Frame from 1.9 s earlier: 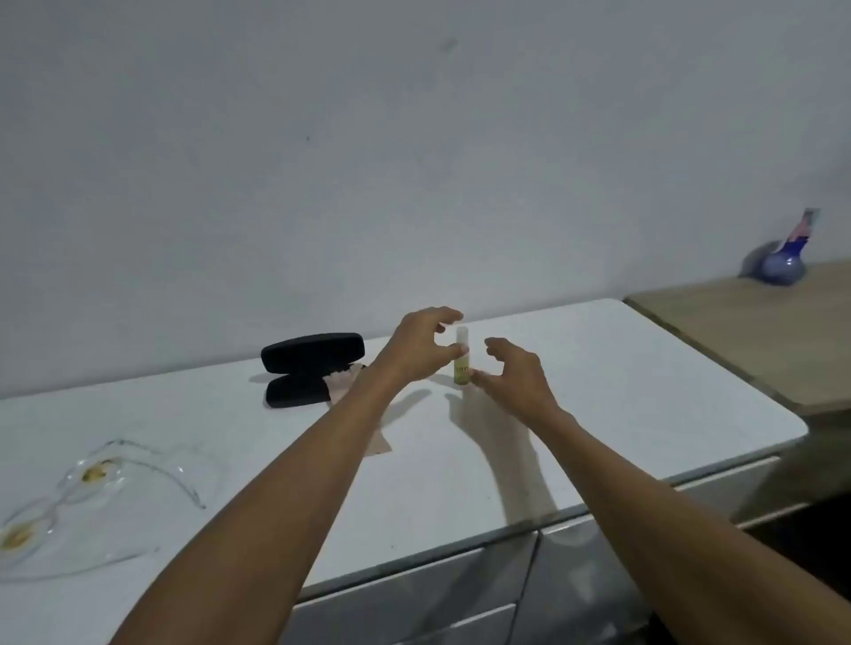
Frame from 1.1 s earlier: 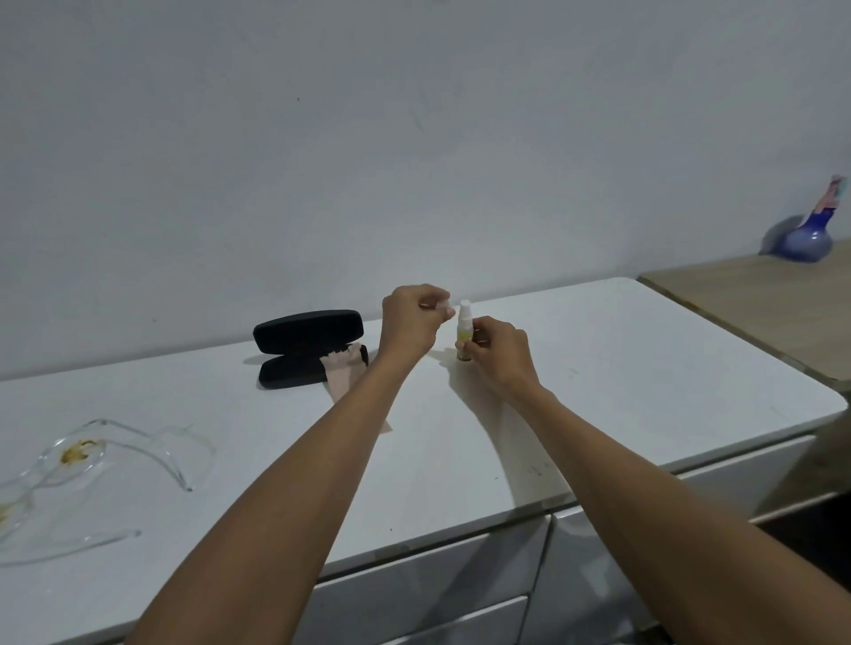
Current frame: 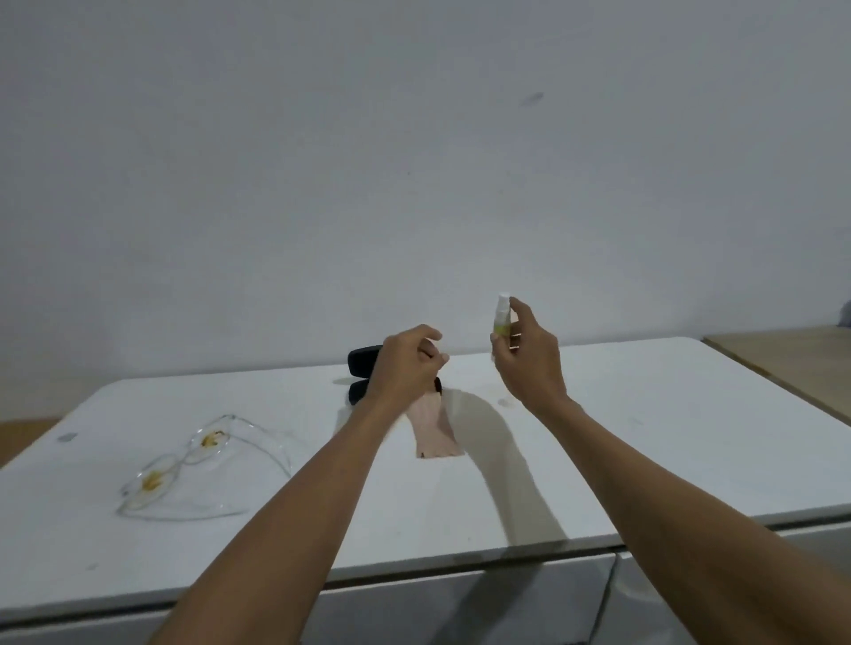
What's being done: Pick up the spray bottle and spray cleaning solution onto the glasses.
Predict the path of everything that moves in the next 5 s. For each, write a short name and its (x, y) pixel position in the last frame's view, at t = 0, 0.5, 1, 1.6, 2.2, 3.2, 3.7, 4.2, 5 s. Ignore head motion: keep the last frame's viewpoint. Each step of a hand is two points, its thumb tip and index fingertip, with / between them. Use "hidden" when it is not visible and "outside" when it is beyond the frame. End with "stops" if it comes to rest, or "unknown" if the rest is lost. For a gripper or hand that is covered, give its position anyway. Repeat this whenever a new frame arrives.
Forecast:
small spray bottle with green label: (501, 323) (299, 361) (243, 393) (312, 377) (245, 402) (237, 396) (181, 413) (284, 384) (279, 404)
clear-framed glasses: (186, 461) (186, 461) (168, 473) (174, 433) (195, 406) (194, 404) (193, 395) (185, 392) (211, 385)
left hand: (441, 359)/(440, 345) (211, 419)/(211, 404) (137, 507)/(139, 489) (112, 449)/(110, 442) (131, 423)/(129, 418) (130, 420)/(126, 412) (130, 414)/(124, 406) (115, 413)/(110, 407) (142, 402)/(138, 395)
right hand: (498, 335)/(504, 303) (304, 377)/(293, 321) (246, 409)/(234, 351) (317, 397)/(305, 350) (249, 411)/(237, 378) (242, 402)/(233, 370) (187, 422)/(169, 387) (279, 387)/(273, 360) (279, 393)/(263, 373)

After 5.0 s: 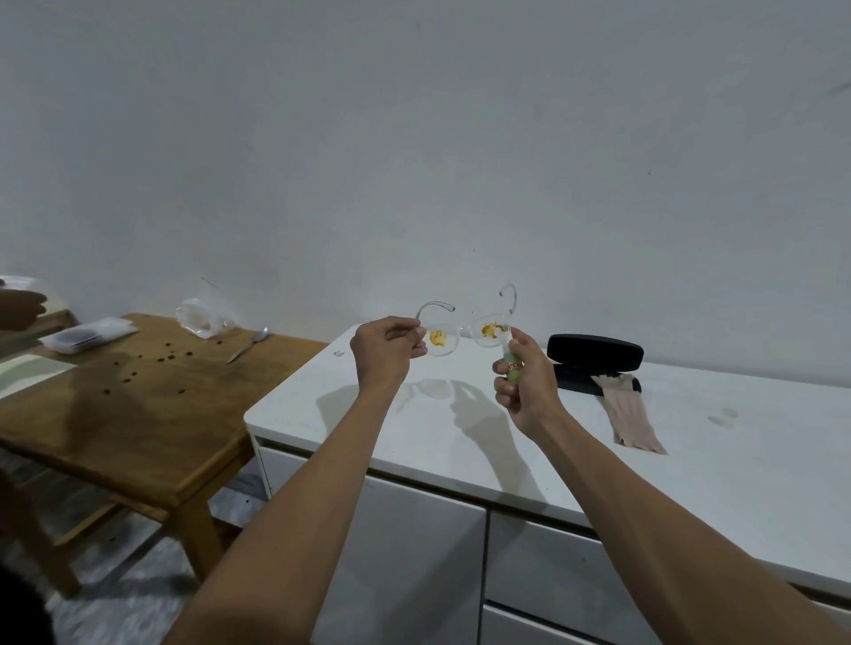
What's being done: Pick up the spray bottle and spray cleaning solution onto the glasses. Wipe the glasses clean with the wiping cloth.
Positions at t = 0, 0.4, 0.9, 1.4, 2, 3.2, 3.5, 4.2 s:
small spray bottle with green label: (512, 359) (479, 363) (486, 373) (653, 368) (800, 439) (794, 445) stops
clear-framed glasses: (465, 332) (475, 325) (468, 331) (495, 338) (539, 345) (517, 362) (508, 360) (514, 343)
beige wiping cloth: (628, 412) (628, 412) (628, 412) (628, 412) (628, 412) (626, 406) (594, 411) (532, 352)
left hand: (420, 334)/(417, 329) (431, 328)/(428, 322) (423, 334)/(420, 330) (450, 339)/(448, 334) (494, 346)/(491, 340) (476, 366)/(474, 361) (465, 363)/(465, 358) (468, 344)/(467, 337)
right hand: (511, 351)/(501, 333) (477, 350)/(467, 334) (487, 362)/(478, 350) (636, 362)/(647, 352) (780, 437)/(794, 426) (626, 434)/(617, 434) (588, 404)/(587, 411) (536, 336)/(541, 334)

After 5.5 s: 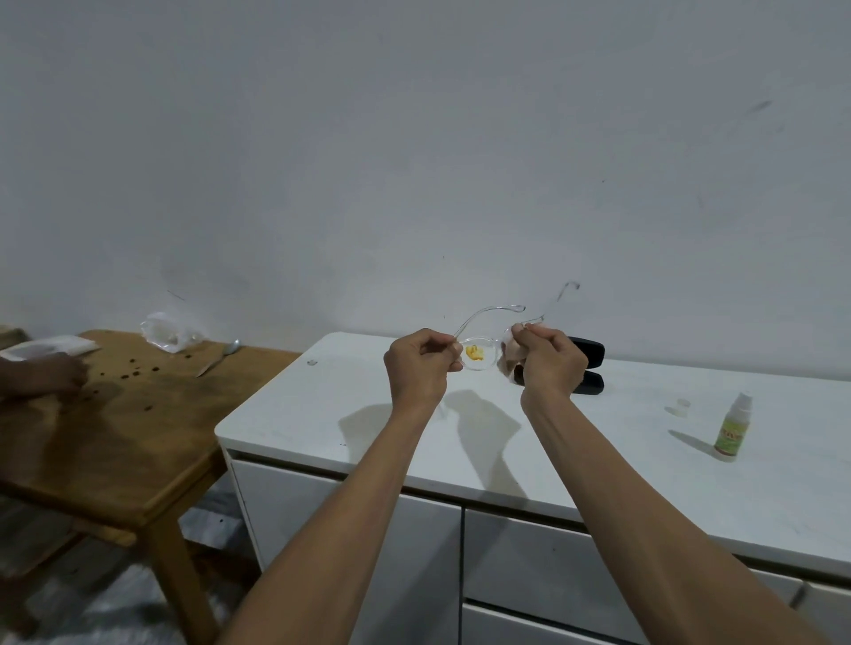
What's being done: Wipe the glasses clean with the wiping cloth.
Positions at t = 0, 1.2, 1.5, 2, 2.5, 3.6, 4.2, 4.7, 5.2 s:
clear-framed glasses: (501, 343) (494, 344) (497, 333) (496, 341) (485, 349) (486, 359) (460, 337) (479, 332) (463, 341)
beige wiping cloth: (512, 355) (511, 348) (504, 343) (510, 350) (507, 371) (499, 390) (472, 370) (446, 360) (432, 382)
left hand: (454, 349)/(452, 347) (448, 348)/(444, 346) (454, 340)/(452, 336) (451, 349)/(449, 346) (437, 354)/(434, 351) (441, 360)/(439, 358) (415, 347)/(417, 346) (434, 352)/(436, 349) (415, 355)/(415, 353)
right hand: (513, 334)/(524, 334) (517, 325)/(526, 329) (505, 327)/(516, 329) (510, 340)/(522, 339) (508, 350)/(513, 357) (509, 355)/(512, 366) (478, 350)/(474, 354) (451, 343)/(454, 341) (432, 363)/(431, 365)

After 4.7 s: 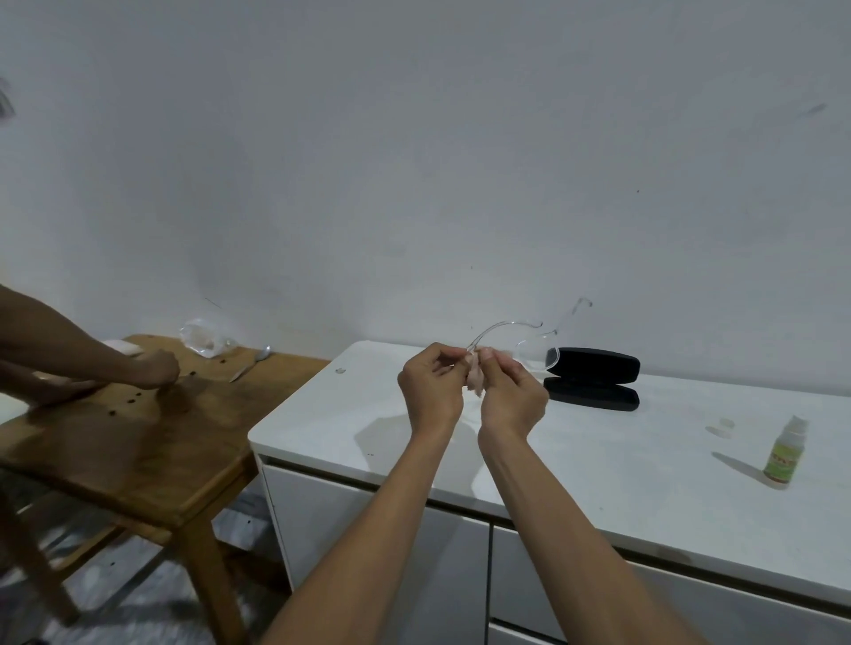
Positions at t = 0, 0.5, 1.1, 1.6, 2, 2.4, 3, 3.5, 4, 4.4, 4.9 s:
clear-framed glasses: (509, 344) (493, 354) (513, 336) (506, 343) (517, 331) (515, 349) (515, 328) (508, 352) (515, 341) (508, 352) (479, 349)
beige wiping cloth: (475, 372) (461, 394) (482, 361) (478, 381) (495, 363) (484, 389) (483, 364) (485, 394) (482, 375) (494, 391) (518, 379)
left hand: (463, 364)/(465, 361) (444, 367)/(444, 365) (471, 347)/(469, 351) (460, 360)/(460, 356) (477, 365)/(482, 363) (466, 365)/(466, 361) (474, 362)/(477, 359) (463, 375)/(462, 372) (473, 367)/(477, 366) (468, 376)/(467, 378) (434, 366)/(432, 368)
right hand: (481, 355)/(483, 353) (461, 375)/(460, 377) (478, 347)/(480, 346) (475, 363)/(478, 359) (502, 347)/(506, 343) (482, 373)/(482, 379) (486, 349)/(488, 345) (484, 381)/(486, 381) (486, 365)/(487, 362) (493, 373)/(496, 376) (527, 366)/(529, 368)

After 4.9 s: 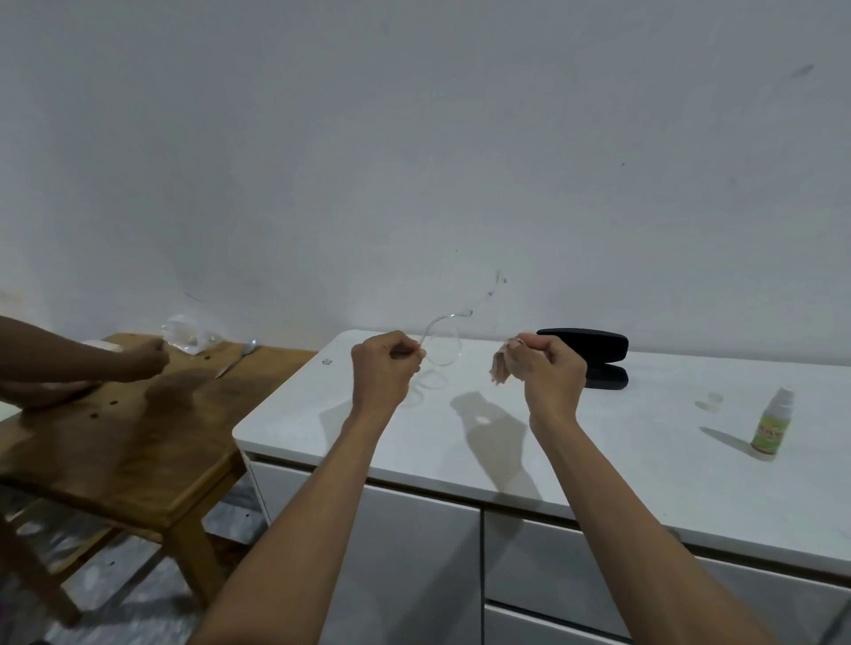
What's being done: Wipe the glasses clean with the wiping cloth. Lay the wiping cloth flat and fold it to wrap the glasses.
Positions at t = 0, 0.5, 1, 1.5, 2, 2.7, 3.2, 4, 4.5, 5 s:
clear-framed glasses: (459, 335) (404, 388) (403, 384) (418, 384) stops
beige wiping cloth: (504, 363) (524, 371) (523, 364) (521, 371) (581, 359) (593, 348) (582, 359) (576, 370) (582, 417) (586, 439)
left hand: (418, 354)/(417, 356) (366, 385)/(370, 379) (357, 395)/(364, 388) (417, 355)/(419, 339) (586, 342)/(578, 336) (558, 320)/(580, 303) (563, 325)/(558, 303) (542, 323)/(543, 315) (527, 416)/(543, 417) (536, 396)/(537, 407)
right hand: (512, 350)/(514, 352) (524, 345)/(522, 348) (511, 348)/(510, 347) (521, 324)/(519, 324) (612, 298)/(587, 308) (624, 312)/(621, 318) (629, 311)/(625, 313) (631, 322)/(620, 323) (643, 420)/(626, 424) (634, 398)/(630, 405)

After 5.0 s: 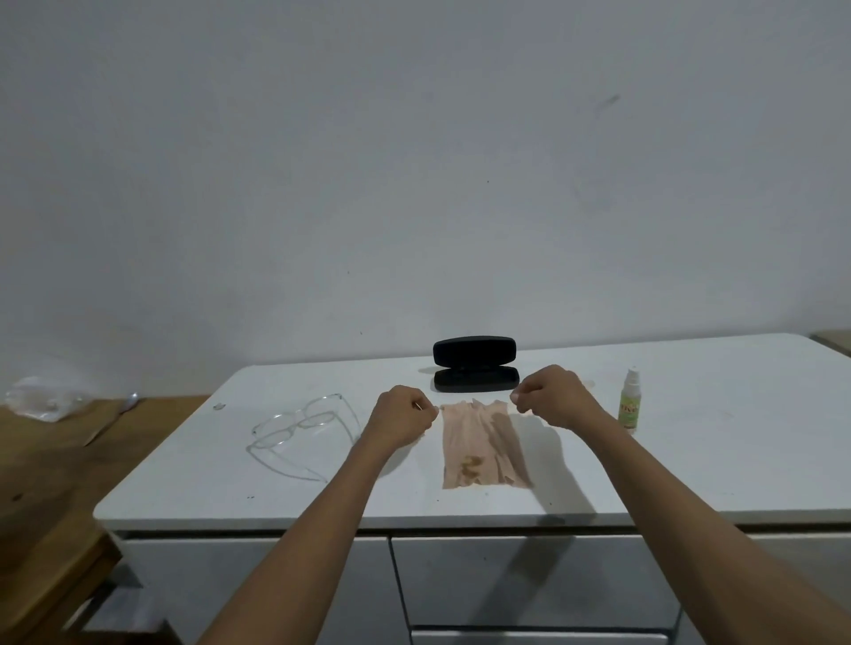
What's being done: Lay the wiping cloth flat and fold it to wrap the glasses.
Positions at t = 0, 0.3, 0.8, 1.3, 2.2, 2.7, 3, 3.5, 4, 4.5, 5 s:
clear-framed glasses: (299, 424) (299, 424) (299, 424) (299, 424) (277, 434) (354, 414) (444, 409) (478, 427) stops
left hand: (433, 409)/(434, 421) (450, 399)/(439, 413) (429, 408)/(438, 409) (436, 396)/(429, 391) (272, 455)/(275, 452) (326, 390)/(327, 385) (406, 382)/(406, 376) (442, 409)/(441, 399) (428, 404)/(439, 403) (445, 409)/(445, 409) (430, 403)/(442, 397)
right hand: (518, 397)/(516, 404) (506, 397)/(506, 398) (522, 404)/(514, 404) (501, 389)/(494, 392) (369, 418)/(352, 420) (417, 361)/(409, 360) (500, 361)/(488, 357) (525, 387)/(515, 380) (528, 390)/(522, 385) (500, 408)/(504, 404) (528, 396)/(505, 393)

